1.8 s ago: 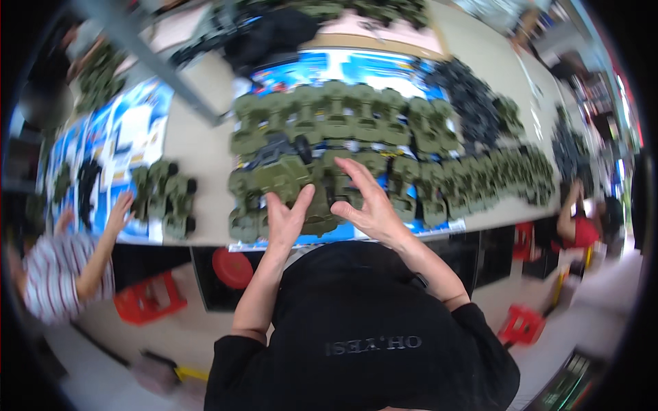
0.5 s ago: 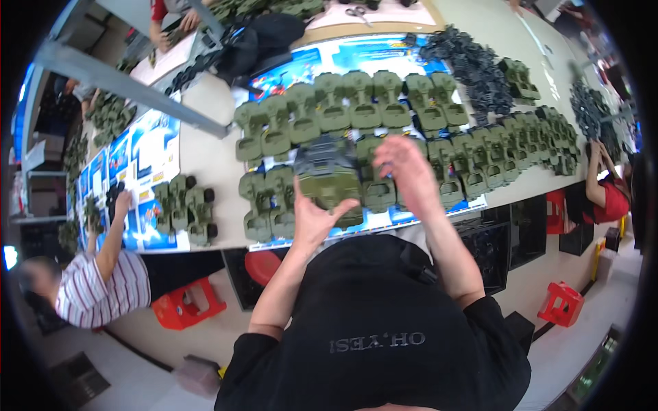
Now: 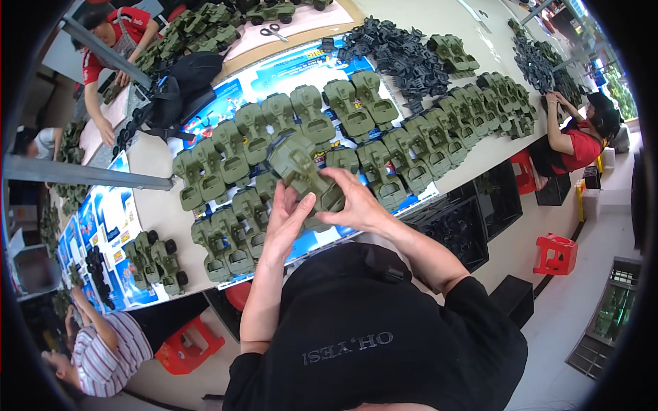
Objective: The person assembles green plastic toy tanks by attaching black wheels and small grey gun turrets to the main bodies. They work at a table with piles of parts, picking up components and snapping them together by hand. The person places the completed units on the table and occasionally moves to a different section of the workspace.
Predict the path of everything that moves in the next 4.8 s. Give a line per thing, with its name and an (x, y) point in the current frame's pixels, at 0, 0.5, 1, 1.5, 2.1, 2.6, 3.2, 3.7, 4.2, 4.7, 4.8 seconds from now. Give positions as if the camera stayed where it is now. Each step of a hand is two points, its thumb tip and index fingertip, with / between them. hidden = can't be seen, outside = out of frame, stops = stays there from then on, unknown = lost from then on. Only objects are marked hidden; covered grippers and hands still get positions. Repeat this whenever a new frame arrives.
green toy vehicle with grey front: (303, 170) (459, 114) (484, 38) (444, 57) hidden hidden hidden hidden hidden hidden hidden
green wheeled toy vehicle: (169, 264) (169, 264) (169, 264) (169, 264) (169, 264) (177, 262) (173, 280) (250, 262) (264, 262) (271, 266) (268, 266)
grey plastic toy part: hidden hidden hidden hidden hidden (392, 77) (236, 198) (267, 196) (274, 219) (292, 217) (290, 216)
left hand: (311, 197)/(292, 176) (573, 241)/(586, 238) (464, 152)/(459, 138) (406, 216)/(394, 212) (218, 268)/(213, 266) (188, 258)/(172, 267) (172, 270)/(171, 265) (256, 273)/(259, 249) (281, 272)/(260, 232) (286, 276)/(262, 240) (283, 274)/(260, 239)
right hand: (322, 218)/(326, 170) (460, 136)/(477, 118) (484, 51)/(494, 44) (431, 33)/(429, 27) (354, 50)/(347, 42) (392, 71)/(390, 64) (241, 181)/(229, 182) (274, 211)/(266, 171) (284, 218)/(266, 206) (281, 189)/(272, 211) (282, 190)/(268, 207)

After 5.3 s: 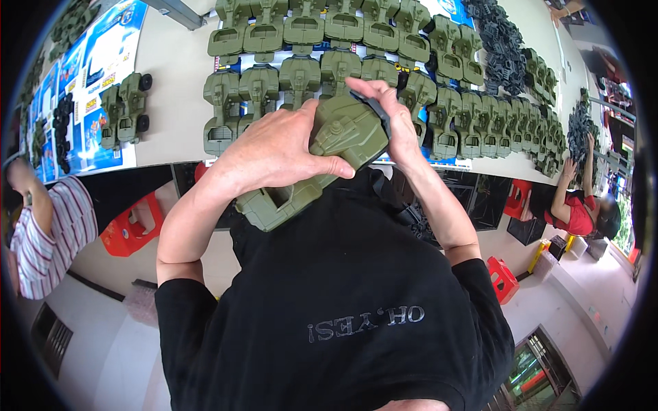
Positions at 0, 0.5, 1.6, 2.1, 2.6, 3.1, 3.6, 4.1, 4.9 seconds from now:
green wheeled toy vehicle: (321, 157) (323, 156) (324, 156) (332, 169) (321, 186) (297, 144) (320, 143) (275, 58) (546, 104)
grey plastic toy part: (376, 109) (383, 114) (379, 114) (376, 162) (351, 193) (319, 154) (366, 147) (275, 11) hidden
left hand: (350, 175)/(312, 121) (343, 176)/(308, 127) (349, 175)/(310, 127) (324, 186)/(318, 137) (298, 184)/(309, 147) (288, 145)/(295, 109) (304, 153)/(315, 118) (309, 56)/(304, 50) (466, 107)/(453, 81)
right hand: (389, 88)/(352, 79) (391, 68)/(350, 97) (372, 60)/(340, 98) (367, 89)/(334, 129) (337, 134)/(326, 143) (356, 68)/(311, 103) (370, 83)/(337, 106) (367, 92)/(383, 49) (532, 123)/(549, 119)

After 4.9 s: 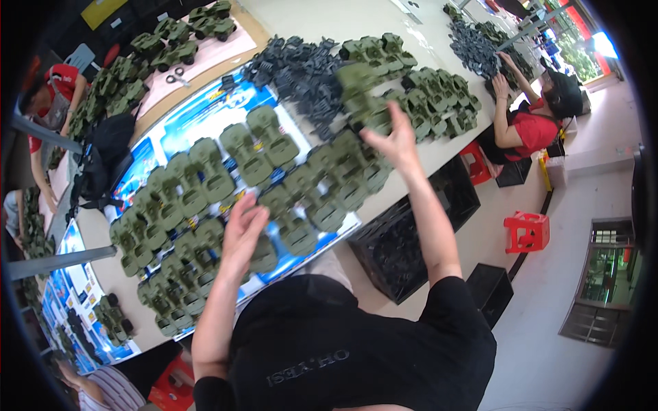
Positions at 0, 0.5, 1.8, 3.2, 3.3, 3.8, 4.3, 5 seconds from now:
green wheeled toy vehicle: (364, 98) (421, 37) hidden hidden hidden hidden hidden hidden
left hand: (265, 213)/(252, 193) (244, 266)/(236, 267) (152, 351)/(153, 350) (140, 335)/(135, 340) stops
right hand: (366, 134)/(389, 102) (421, 52)/(427, 46) (132, 296)/(130, 290) (134, 272)/(128, 260) stops

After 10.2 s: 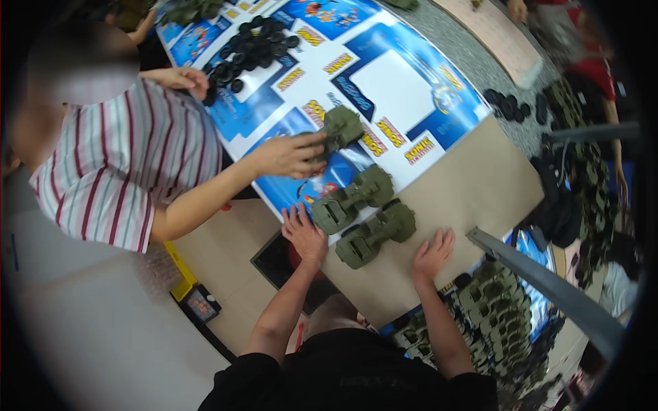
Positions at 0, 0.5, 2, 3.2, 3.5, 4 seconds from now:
green toy body without wheels: hidden hidden outside (300, 94) (306, 104) (319, 110)
black toy wheel: (293, 41) (293, 41) (293, 41) (293, 41) (297, 40) (342, 68)
left hand: (317, 224)/(300, 204) (314, 214)/(297, 200) (333, 113)/(336, 109) (298, 100)/(290, 87) (295, 101)/(306, 90) (313, 116)/(322, 95)
right hand: (427, 242)/(442, 230) (425, 240)/(439, 229) (406, 11)/outside (340, 109)/(335, 85) (299, 48)/(295, 31) (353, 72)/(339, 53)

